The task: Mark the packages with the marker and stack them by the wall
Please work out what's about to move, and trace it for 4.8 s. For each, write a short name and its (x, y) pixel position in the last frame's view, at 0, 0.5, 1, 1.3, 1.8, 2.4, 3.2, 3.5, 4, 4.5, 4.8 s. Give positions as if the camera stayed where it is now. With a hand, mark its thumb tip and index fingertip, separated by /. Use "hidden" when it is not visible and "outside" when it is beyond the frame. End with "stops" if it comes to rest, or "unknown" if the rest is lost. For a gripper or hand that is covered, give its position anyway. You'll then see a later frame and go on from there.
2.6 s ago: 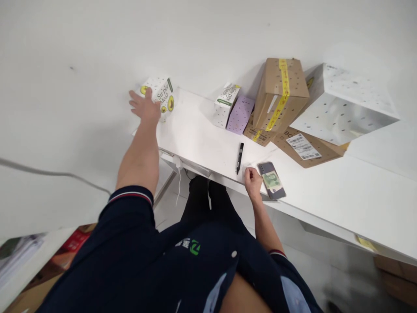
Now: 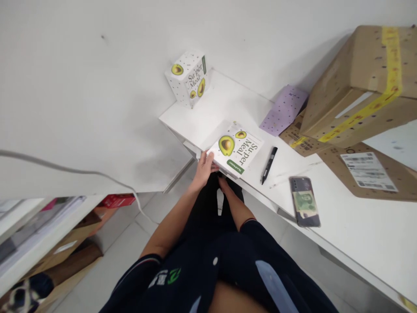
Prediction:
white Super Meal avocado box: (235, 150) (234, 150) (235, 152) (233, 151) (237, 169) (242, 166) (239, 169) (243, 169) (238, 171) (234, 159) (231, 153)
left hand: (213, 151)/(213, 151) (213, 149)/(213, 151) (219, 158)/(209, 151) (220, 162)/(206, 153) (209, 162)/(217, 159) (218, 173)/(212, 155) (236, 183)/(216, 160) (238, 183)/(223, 160) (229, 193)/(235, 192) (227, 182)/(232, 180) (227, 183)/(229, 177)

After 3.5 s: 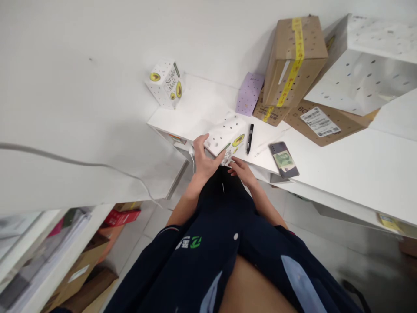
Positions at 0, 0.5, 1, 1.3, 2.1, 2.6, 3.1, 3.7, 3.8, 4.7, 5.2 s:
white Super Meal avocado box: (225, 139) (223, 144) (218, 137) (214, 133) (216, 138) stops
black marker: (250, 139) (250, 139) (250, 139) (250, 139) (264, 143) (245, 129) (232, 123) (228, 123) (227, 123) (233, 119) (251, 132)
left hand: (224, 152)/(208, 136) (223, 169)/(227, 166) (218, 161)/(222, 158) (219, 161)/(219, 156) (210, 150)/(200, 142) (211, 142)/(209, 134) (215, 138)/(214, 131) stops
right hand: (229, 161)/(228, 158) (239, 156)/(240, 153) (243, 155)/(242, 153) (250, 146)/(253, 142) (254, 142)/(257, 148) (232, 124)/(232, 124) (220, 123)/(222, 124) (220, 125)/(221, 127) (219, 124)/(221, 127) (228, 118)/(229, 124) (250, 135)/(254, 137)

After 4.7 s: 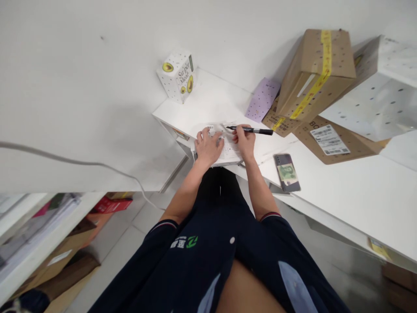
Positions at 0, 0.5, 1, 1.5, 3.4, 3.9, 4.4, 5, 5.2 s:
white Super Meal avocado box: (220, 143) (222, 144) (223, 143) (223, 142) hidden hidden (217, 131) (223, 142) (224, 143)
black marker: (250, 130) (263, 143) (250, 132) stops
smartphone with banknote in case: (287, 172) (287, 172) (286, 171) (285, 171) (223, 162) (222, 162) (234, 161) (294, 175) (294, 173)
right hand: (238, 123)/(238, 129) (256, 142)/(260, 146) (275, 174)/(293, 168) (278, 173)/(295, 167) (236, 150)/(211, 151) (236, 150)/(210, 153) (248, 154)/(224, 153) (285, 173)/(303, 167) (282, 170)/(299, 164)

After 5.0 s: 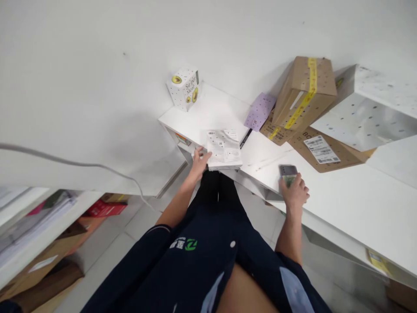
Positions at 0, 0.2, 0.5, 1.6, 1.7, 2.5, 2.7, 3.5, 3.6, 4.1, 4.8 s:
white Super Meal avocado box: (223, 148) (224, 148) (216, 132) (196, 94) stops
black marker: (246, 138) (246, 138) (246, 138) (246, 138) (246, 138) (246, 138) (246, 138) (267, 145) (268, 146) (271, 147) (272, 148)
small purple box: (259, 112) (259, 112) (259, 112) (264, 107) (264, 106) (226, 119) (226, 133) (222, 137) (222, 138) (229, 142) (224, 143)
left hand: (210, 152)/(204, 147) (214, 158)/(209, 155) (207, 142)/(198, 133) (259, 124)/(257, 105) (264, 126)/(263, 108) (221, 137)/(216, 118) (220, 152)/(210, 131) (222, 159)/(202, 140) (221, 158)/(202, 138) (227, 151)/(208, 126) (221, 166)/(204, 149)
right hand: (282, 179)/(299, 173) (279, 176)/(294, 171) (261, 169)/(266, 163) (249, 164)/(249, 163) (248, 165)/(249, 163) (249, 164)/(249, 164) (250, 164)/(250, 163) (260, 156)/(263, 153) (263, 158)/(266, 154) stops

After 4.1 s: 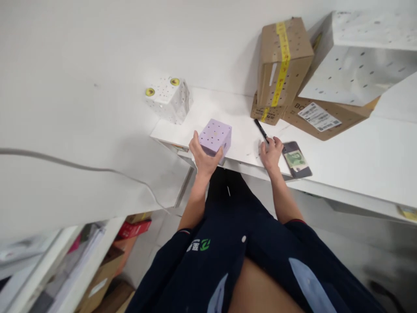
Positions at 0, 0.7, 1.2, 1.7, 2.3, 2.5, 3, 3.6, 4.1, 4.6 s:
small purple box: (216, 139) (215, 140) (221, 134) (225, 133) (215, 135) (215, 135) (214, 136) (215, 140) (214, 139) (211, 137)
left hand: (221, 148)/(193, 129) (222, 162)/(200, 151) (221, 155)/(199, 139) (224, 149)/(210, 134) (200, 141)/(196, 140) (200, 141)/(196, 140) (200, 139)/(196, 141) (194, 140)/(199, 143) (194, 145)/(203, 147) (196, 152)/(207, 152)

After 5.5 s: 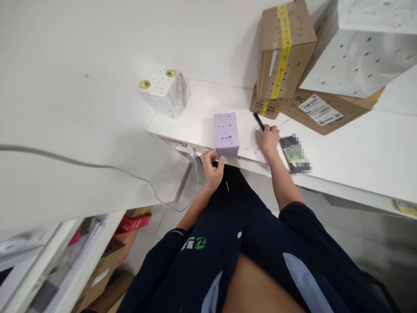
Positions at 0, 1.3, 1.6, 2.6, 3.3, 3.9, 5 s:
black marker: (261, 124) (246, 121) (247, 122) (242, 122) (249, 121) (254, 135) (249, 132)
left hand: (223, 157)/(216, 153) (233, 147)/(229, 142) stops
right hand: (258, 132)/(264, 128) (231, 123)/(231, 125) (229, 126)/(231, 128) (227, 128)/(229, 133) (231, 124)/(233, 130) (251, 142)/(254, 145) (283, 152)/(296, 146)

